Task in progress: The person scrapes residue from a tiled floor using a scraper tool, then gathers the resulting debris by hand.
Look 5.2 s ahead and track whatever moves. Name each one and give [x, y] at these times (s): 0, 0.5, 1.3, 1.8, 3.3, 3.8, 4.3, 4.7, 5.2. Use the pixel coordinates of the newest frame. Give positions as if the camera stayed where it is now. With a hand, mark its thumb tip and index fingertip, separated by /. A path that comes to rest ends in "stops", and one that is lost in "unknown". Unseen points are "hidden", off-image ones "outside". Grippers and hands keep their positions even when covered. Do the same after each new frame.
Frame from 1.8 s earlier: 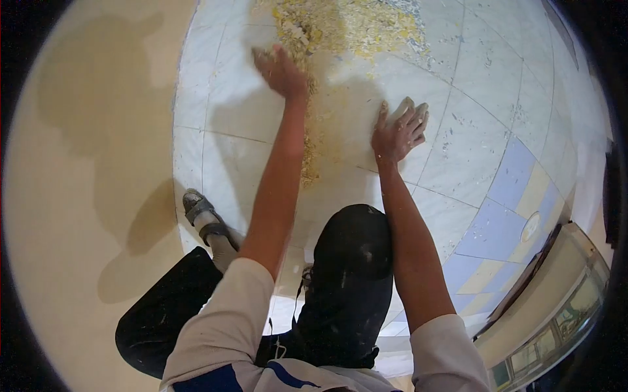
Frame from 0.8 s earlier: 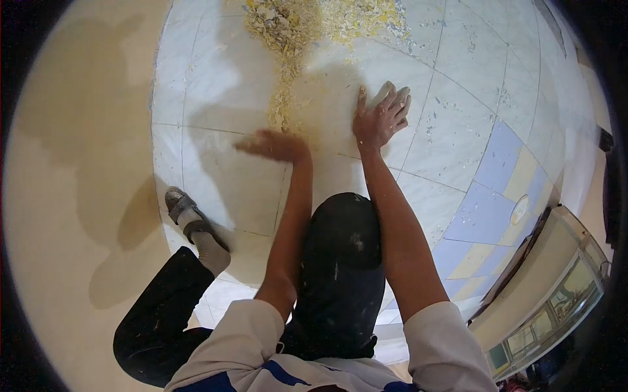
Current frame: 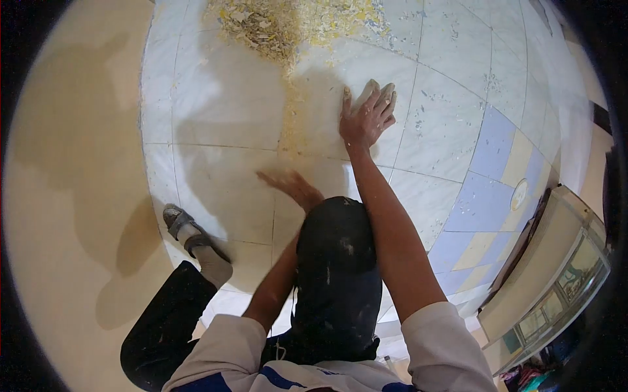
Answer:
pile of yellow paint flakes: [285, 22] [285, 19] [294, 0] stops
left hand: [279, 171]/[249, 169] [273, 60]/[241, 82] [206, 166]/[187, 167] [173, 78]/[159, 85] [287, 75]/[272, 62] [291, 76]/[279, 61] [295, 78]/[278, 62] [297, 76]/[279, 60] [303, 78]/[277, 54]
right hand: [346, 92]/[378, 82] [347, 91]/[377, 82] [345, 94]/[377, 85] [345, 90]/[374, 82] [442, 169]/[454, 171] [444, 151]/[461, 152] [429, 143]/[451, 149] [422, 230]/[439, 230] [383, 133]/[426, 125]

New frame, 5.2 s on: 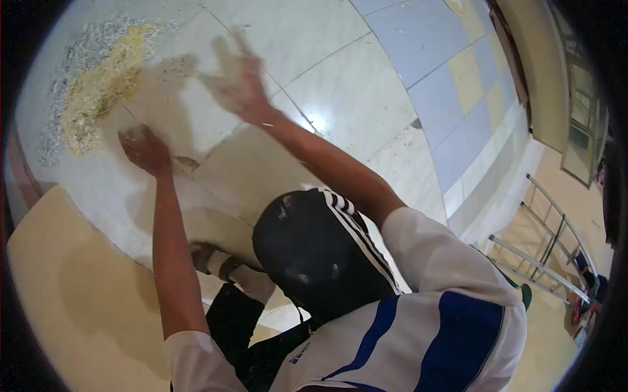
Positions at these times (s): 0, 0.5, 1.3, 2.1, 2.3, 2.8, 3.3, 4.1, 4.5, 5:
left hand: [145, 123]/[122, 130] [149, 123]/[125, 129] [146, 122]/[121, 134] [141, 131]/[124, 131] [147, 128]/[120, 133] [133, 158]/[130, 184] [128, 150]/[126, 174] [94, 148]/[88, 169] [95, 144]/[77, 166] [82, 143]/[69, 166]
right hand: [207, 87]/[230, 38] [386, 127]/[403, 114] [414, 173]/[432, 166] [145, 153]/[134, 125] [258, 141]/[249, 126] [412, 181]/[432, 164] [375, 192]/[394, 173] [124, 65]/[133, 28] [126, 1]/outside outside

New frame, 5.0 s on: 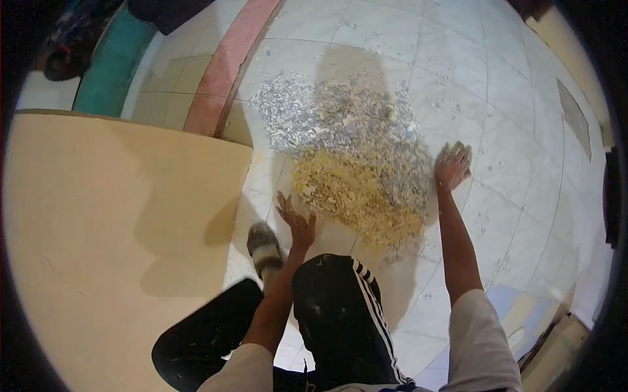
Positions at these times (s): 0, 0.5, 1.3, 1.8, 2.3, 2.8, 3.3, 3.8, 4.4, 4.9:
bunch of gray-blue paint flakes: [343, 120] [343, 131] [359, 131] [360, 127] [354, 134] [363, 131] [378, 138] [384, 152] [364, 143] [364, 138]
left hand: [316, 211]/[289, 195] [266, 92]/[255, 85] [298, 91]/[308, 88] [317, 91]/[326, 91] [280, 74]/[276, 71] [329, 82]/[331, 80] [379, 89]/[382, 77] [391, 136]/[396, 128] [323, 90]/[319, 86] [357, 122]/[354, 108]

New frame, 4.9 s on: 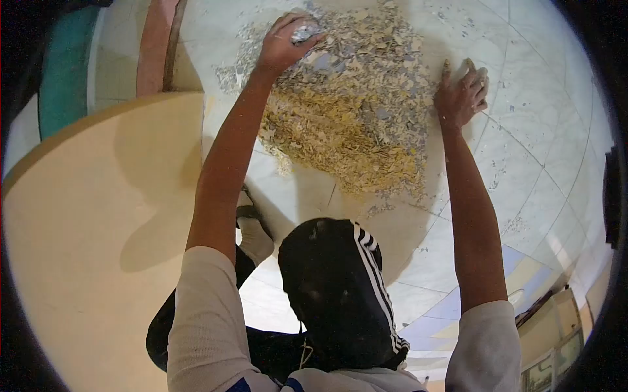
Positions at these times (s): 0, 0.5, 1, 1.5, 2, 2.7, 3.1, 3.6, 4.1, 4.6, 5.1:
bunch of gray-blue paint flakes: [339, 57] [334, 58] [312, 56] [309, 56] [316, 47] [328, 45] [334, 42] [325, 35] [314, 44] [336, 72] [332, 85]
left hand: [320, 40]/[313, 22] [307, 68]/[303, 47] [237, 59]/[233, 48] [259, 42]/[265, 31] [289, 35]/[283, 22] [298, 27]/[292, 23] [292, 24]/[290, 24] [267, 33]/[258, 33] [290, 50]/[286, 38] [305, 64]/[302, 53] [304, 64]/[313, 61]
right hand: [445, 65]/[472, 61] [446, 65]/[472, 62] [395, 38]/[395, 25] [325, 52]/[333, 23] [310, 59]/[321, 21] [317, 53]/[330, 33] [325, 49]/[341, 30] [343, 49]/[338, 29] [315, 59]/[317, 48] [345, 70]/[366, 58] [317, 94]/[356, 74]

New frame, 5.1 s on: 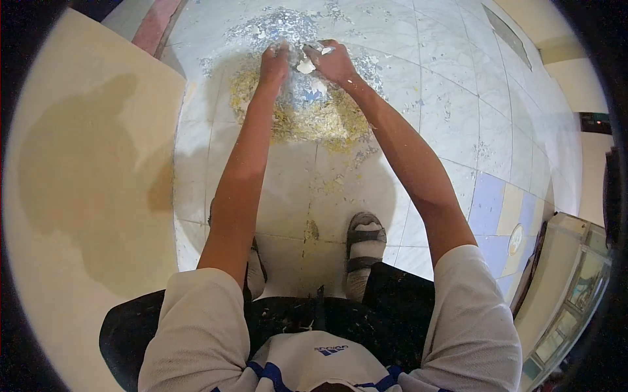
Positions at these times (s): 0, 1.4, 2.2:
bunch of gray-blue paint flakes: [302, 59] [318, 62] [313, 80]
left hand: [283, 42]/[284, 47] [309, 51]/[304, 41] [303, 53]/[297, 44]
right hand: [300, 50]/[320, 45] [318, 40]/[307, 41] [320, 53]/[319, 50]

